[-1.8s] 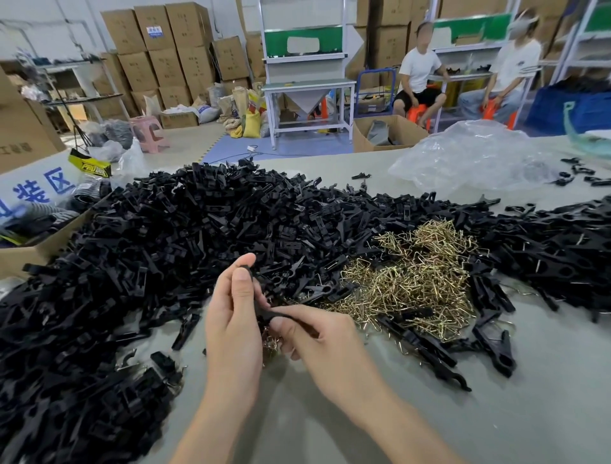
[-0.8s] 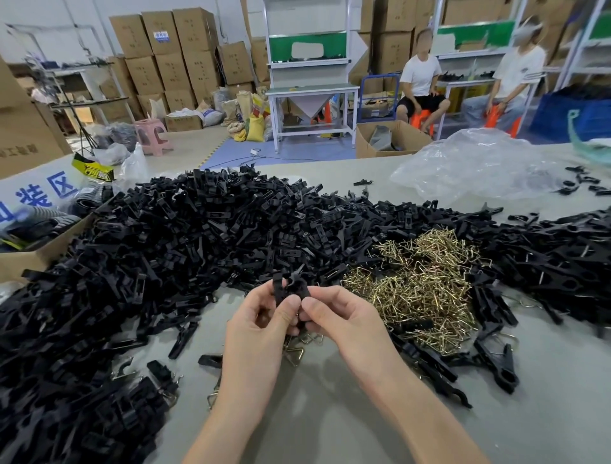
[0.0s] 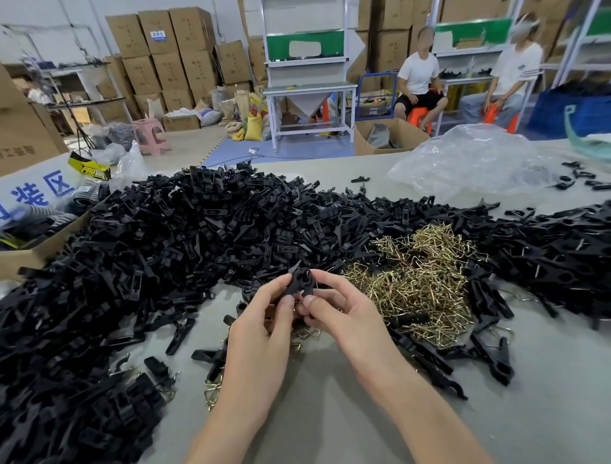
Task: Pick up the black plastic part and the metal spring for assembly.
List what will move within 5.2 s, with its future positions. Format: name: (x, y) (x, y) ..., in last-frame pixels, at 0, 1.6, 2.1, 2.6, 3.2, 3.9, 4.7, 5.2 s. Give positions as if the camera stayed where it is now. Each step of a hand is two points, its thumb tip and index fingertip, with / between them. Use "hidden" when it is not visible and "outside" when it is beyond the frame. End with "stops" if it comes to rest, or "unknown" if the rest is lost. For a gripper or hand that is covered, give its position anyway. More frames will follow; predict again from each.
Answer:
black plastic clip: (301, 283) hidden hidden (334, 288) (320, 287) (314, 288) (321, 294) (319, 299)
left hand: (288, 299)/(294, 275) (396, 267)/(398, 259) (383, 263)/(403, 255) (330, 234)/(347, 221) (277, 288)/(286, 291) (301, 292)/(312, 293) (310, 296)/(324, 281) (311, 303)/(318, 290)

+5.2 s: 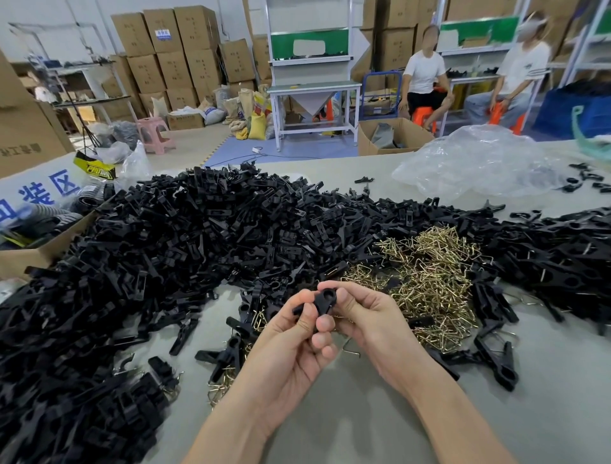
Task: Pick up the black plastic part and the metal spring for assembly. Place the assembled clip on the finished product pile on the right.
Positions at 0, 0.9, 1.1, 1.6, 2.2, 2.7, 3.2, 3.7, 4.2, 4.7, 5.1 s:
black plastic clip: hidden hidden hidden hidden hidden (316, 298) (324, 307) (322, 301) (325, 300) (335, 301) (361, 280)
left hand: (315, 305)/(321, 293) (296, 287)/(321, 290) (307, 300)/(321, 296) (269, 320)/(256, 303) (240, 287)/(255, 270) (304, 293)/(317, 281) (284, 281)/(296, 270) (312, 291)/(315, 285) (310, 293)/(324, 285) (345, 316)/(343, 287) (338, 318)/(334, 301)
right hand: (337, 287)/(317, 283) (554, 195)/(533, 195) (410, 275)/(405, 254) (351, 302)/(332, 284) (349, 301)/(330, 285) (326, 297)/(313, 285) (335, 292)/(328, 287) (334, 299)/(323, 288) (332, 296)/(326, 282) (343, 292)/(339, 286) (384, 268)/(380, 270)

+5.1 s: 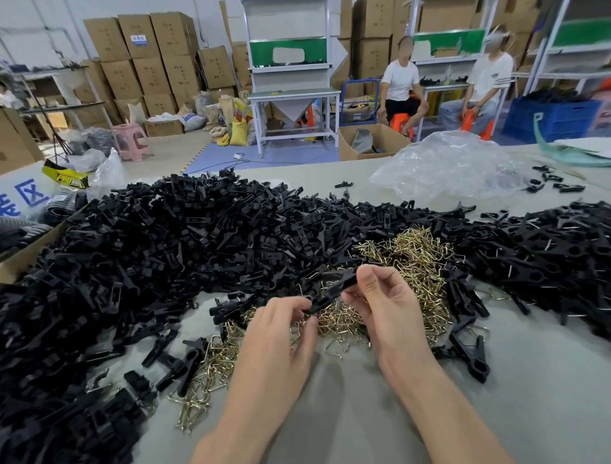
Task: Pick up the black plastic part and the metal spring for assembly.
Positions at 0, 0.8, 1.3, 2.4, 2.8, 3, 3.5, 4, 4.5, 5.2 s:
black plastic clip: (339, 282) (344, 279) (340, 283) (315, 291) (317, 292) (315, 293) (312, 296) stops
brass wire spring: hidden hidden (305, 307) (296, 291) stops
left hand: (317, 321)/(313, 304) (303, 312)/(306, 317) (299, 303)/(303, 305) (296, 298)/(298, 297) (302, 300)/(309, 293) (300, 297)/(305, 296) (297, 299)/(305, 299) (296, 300)/(306, 295) (293, 300)/(302, 292) (292, 297)/(291, 301)
right hand: (360, 270)/(357, 272) (361, 269)/(354, 273) (356, 269)/(349, 274) (329, 293)/(337, 286) (333, 292)/(338, 287) (331, 293)/(338, 289) (324, 291)/(315, 276) (319, 302)/(313, 285) stops

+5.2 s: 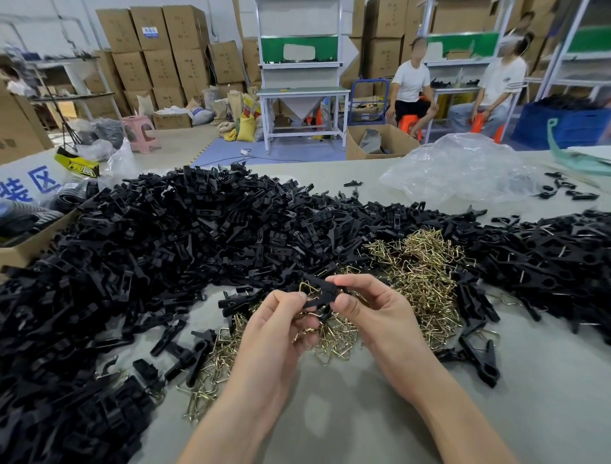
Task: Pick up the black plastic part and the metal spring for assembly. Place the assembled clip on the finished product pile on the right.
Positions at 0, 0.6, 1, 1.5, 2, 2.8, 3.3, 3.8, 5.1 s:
black plastic clip: (323, 293) (325, 296) (326, 297) (327, 303) (329, 306) (357, 278) hidden hidden hidden
left hand: (303, 293)/(303, 297) (314, 295)/(330, 301) (310, 287)/(337, 275) (311, 301)/(324, 288) (319, 310)/(328, 296) (291, 289)/(320, 291) (256, 292)/(273, 293) (237, 313)/(222, 300) (212, 281)/(217, 302)
right hand: (334, 299)/(328, 279) (339, 296)/(328, 281) (344, 292)/(328, 281) (344, 303)/(327, 284) (348, 308)/(330, 286) (364, 288)/(361, 266) (406, 260)/(407, 232) (332, 286)/(313, 279) (331, 288)/(312, 282)

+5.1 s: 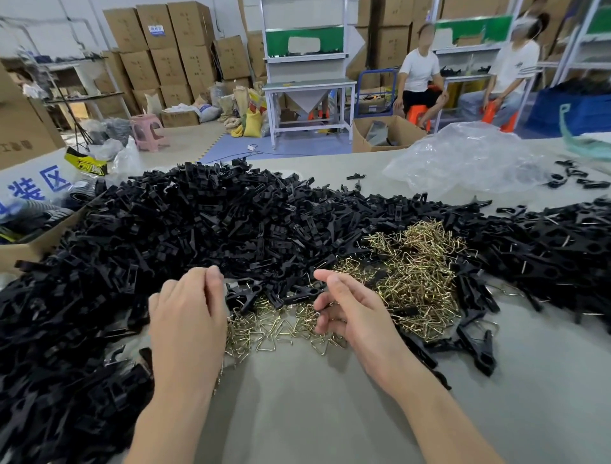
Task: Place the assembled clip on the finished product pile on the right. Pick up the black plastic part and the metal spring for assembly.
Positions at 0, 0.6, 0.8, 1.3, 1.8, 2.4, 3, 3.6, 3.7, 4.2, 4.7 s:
black plastic clip: hidden hidden (222, 322) (266, 303) (302, 290) (295, 304) (307, 294) (302, 296) (300, 293) (306, 294) (319, 286)
left hand: (210, 272)/(216, 293) (228, 288)/(217, 322) (233, 312)/(218, 319) (261, 274)/(292, 286) (277, 288)/(293, 277) (285, 290)/(293, 260) (282, 290)/(297, 283) (282, 286)/(297, 266) (290, 289)/(303, 265) (297, 292)/(302, 286) (296, 293)/(303, 277)
right hand: (327, 279)/(309, 274) (323, 286)/(307, 277) (323, 286)/(307, 277) (305, 285)/(292, 271) (322, 279)/(320, 272) (294, 301)/(286, 289) (314, 290)/(304, 280) (310, 292)/(303, 280) (309, 291)/(302, 279) (312, 290)/(309, 276) (329, 282)/(327, 267)

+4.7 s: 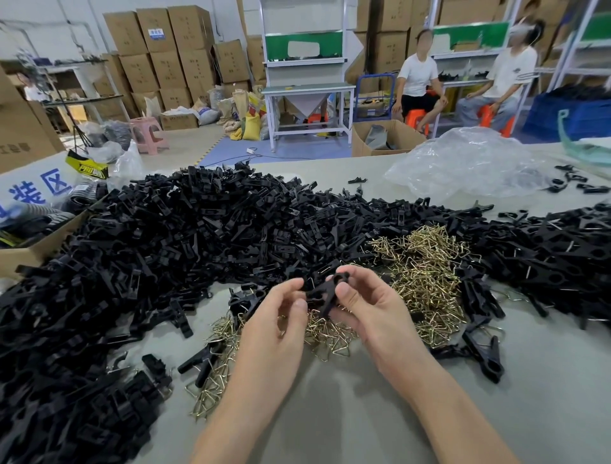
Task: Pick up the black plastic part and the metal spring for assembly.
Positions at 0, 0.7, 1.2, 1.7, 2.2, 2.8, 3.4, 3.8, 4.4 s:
black plastic clip: (326, 292) (342, 283) (331, 290) (326, 288) (324, 292) stops
left hand: (302, 299)/(310, 282) (303, 305)/(308, 306) (277, 324)/(299, 291) (303, 296)/(309, 288) (310, 302)/(316, 305) (313, 296)/(334, 309) (318, 301)/(329, 274) (310, 296)/(328, 282) (306, 292)/(327, 278)
right hand: (336, 287)/(333, 272) (351, 278)/(348, 265) (342, 283)/(334, 271) (336, 292)/(336, 273) (330, 293)/(333, 275) (332, 299)/(323, 277) (332, 295)/(312, 282) (328, 296)/(307, 283) (340, 288)/(311, 281)

